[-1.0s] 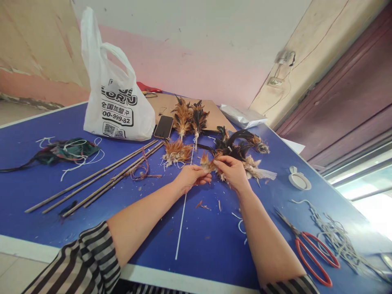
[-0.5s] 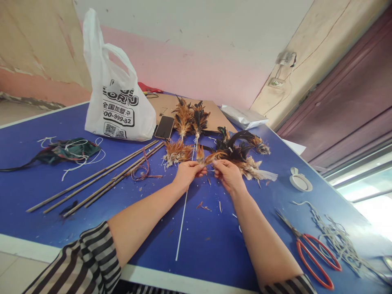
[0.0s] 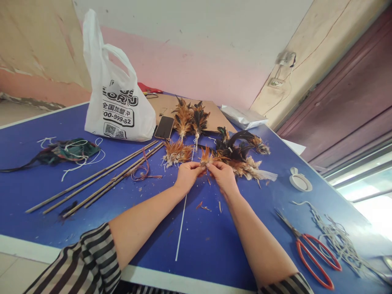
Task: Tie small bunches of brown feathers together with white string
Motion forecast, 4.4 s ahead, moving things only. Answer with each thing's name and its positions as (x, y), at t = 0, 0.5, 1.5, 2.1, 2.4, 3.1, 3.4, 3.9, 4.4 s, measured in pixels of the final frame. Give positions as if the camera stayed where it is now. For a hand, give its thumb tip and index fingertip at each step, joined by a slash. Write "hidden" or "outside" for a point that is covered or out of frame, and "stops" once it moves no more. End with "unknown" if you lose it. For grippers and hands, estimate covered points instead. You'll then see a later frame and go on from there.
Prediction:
small bunch of brown feathers: (206, 159) (206, 161) (210, 164) (214, 165) (215, 166) (208, 165) (207, 164) (210, 165) (207, 163)
left hand: (207, 166)/(207, 167) (207, 170)/(208, 168) (212, 175)/(211, 176) (214, 177)/(214, 179) (213, 180)/(214, 181) (212, 176)/(211, 177) (210, 174)/(209, 174) (213, 176)/(210, 177) (210, 173)/(210, 174)
right hand: (207, 164)/(208, 168) (209, 167)/(209, 169) (211, 172)/(210, 173) (210, 172)/(209, 173) (210, 174)/(209, 176) (216, 168)/(214, 167) (233, 169)/(232, 171) (230, 174)/(231, 176) (228, 167)/(230, 168)

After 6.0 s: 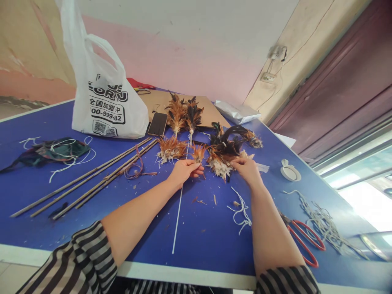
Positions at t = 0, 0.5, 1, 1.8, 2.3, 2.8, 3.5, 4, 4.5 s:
small bunch of brown feathers: (198, 155) (199, 155) (199, 156) (199, 157) (200, 156) (211, 155) (210, 156) (210, 155) (198, 155)
left hand: (201, 165)/(202, 167) (202, 165)/(203, 167) (203, 166)/(204, 167) (203, 166)/(204, 167) (204, 167)/(205, 167) (214, 165)/(215, 164) (213, 162)/(214, 161) (212, 163)/(215, 163) (200, 162)/(201, 161)
right hand: (233, 163)/(231, 163) (221, 167)/(221, 168) (222, 163)/(225, 163) (221, 166)/(221, 167) (221, 167)/(220, 167) (220, 163)/(221, 165) (231, 156)/(232, 158) (224, 155)/(224, 157) (204, 161)/(203, 163)

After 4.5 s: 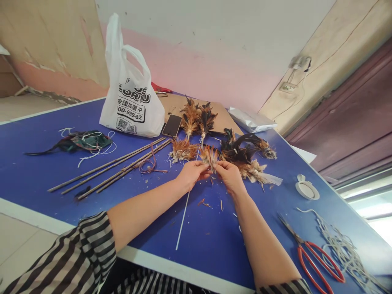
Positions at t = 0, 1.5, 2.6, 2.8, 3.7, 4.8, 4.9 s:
left hand: (210, 166)/(211, 165) (205, 169)/(207, 169) (209, 176)/(208, 177) (207, 174)/(205, 175) (208, 174)/(208, 176) stops
right hand: (214, 165)/(213, 166) (202, 177)/(203, 176) (209, 171)/(211, 173) (211, 170)/(214, 173) (209, 171)/(213, 175) (209, 172)/(210, 173) (209, 172)/(209, 173)

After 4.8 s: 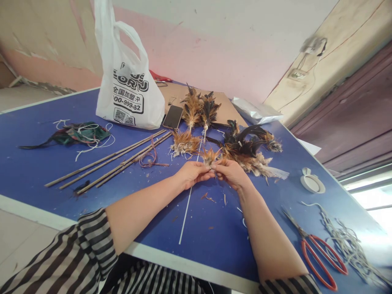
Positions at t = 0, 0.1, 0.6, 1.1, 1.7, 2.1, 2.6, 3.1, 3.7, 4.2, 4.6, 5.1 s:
small bunch of brown feathers: (210, 158) (210, 158) (208, 156) (205, 155) (205, 154) (206, 157) (208, 156) (206, 154) (206, 154) (207, 155) (206, 156) (206, 151)
left hand: (211, 168)/(212, 169) (211, 168)/(212, 169) (210, 167)/(211, 166) (208, 164)/(208, 164) (207, 163)/(207, 163) (209, 164)/(209, 165) (211, 165)/(210, 166) (208, 162)/(208, 164) (208, 162)/(208, 163) (208, 165)/(209, 166) (206, 167)/(207, 166) (207, 159)/(207, 161)
right hand: (213, 166)/(214, 167) (213, 166)/(213, 167) (215, 165)/(216, 165) (219, 161)/(218, 158) (214, 163)/(213, 162) (212, 161)/(212, 161) (211, 162)/(212, 164) (212, 169)/(211, 163) (216, 164)/(211, 165) (211, 166)/(211, 169) (211, 166)/(211, 170) (217, 158)/(216, 156)

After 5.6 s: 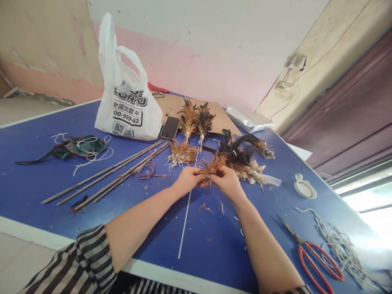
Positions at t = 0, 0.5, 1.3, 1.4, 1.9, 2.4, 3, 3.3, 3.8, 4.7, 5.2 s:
small bunch of brown feathers: (213, 168) (214, 169) (213, 168) (213, 167) (217, 171) (209, 169) (216, 172) (220, 172) (220, 172) (215, 170) (216, 168)
short piece of white string: hidden hidden hidden hidden hidden hidden hidden hidden hidden (252, 216) (270, 201)
left hand: (210, 176)/(210, 178) (209, 178)/(211, 179) (212, 179)/(210, 184) (212, 177)/(210, 182) (217, 183)/(216, 188) (211, 178)/(214, 179) (217, 183)/(218, 187) (218, 184)/(217, 189) (217, 184)/(216, 186) (215, 180)/(215, 182) (217, 181)/(217, 182)
right hand: (208, 176)/(206, 171) (207, 173)/(207, 174) (212, 174)/(209, 173) (214, 173)/(212, 172) (216, 176)/(217, 179) (212, 184)/(221, 161) (217, 181)/(215, 180) (216, 179)/(212, 178) (217, 178)/(213, 179) (259, 219)/(260, 224) (281, 206)/(279, 210)

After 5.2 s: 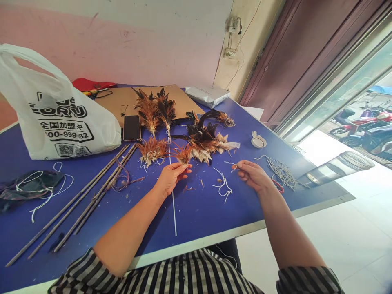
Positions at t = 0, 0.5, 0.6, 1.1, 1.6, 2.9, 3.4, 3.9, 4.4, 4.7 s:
small bunch of brown feathers: (184, 155) (194, 162) (192, 162) (192, 165) (193, 167) (195, 161) (193, 164) (196, 159) (192, 162) (190, 158)
short piece of white string: (232, 164) (203, 173) (200, 173) (197, 174) (195, 176) (190, 169) (191, 168) (192, 167) (186, 169) (185, 167)
left hand: (188, 166)/(189, 166) (197, 174)/(199, 174) (195, 173)/(197, 174) (194, 175)/(195, 176) (193, 177)/(194, 177) (193, 171)/(192, 173) (190, 172)/(191, 176) (193, 170)/(193, 171) (188, 170)/(188, 172) (185, 168)/(187, 169)
right hand: (238, 165)/(238, 168) (204, 172)/(206, 172) (202, 172)/(204, 172) (202, 172)/(201, 174) (199, 169)/(198, 171) (195, 168)/(195, 170) (191, 177)/(191, 179) (195, 166)/(195, 167) (189, 173)/(188, 178) (188, 170)/(187, 171)

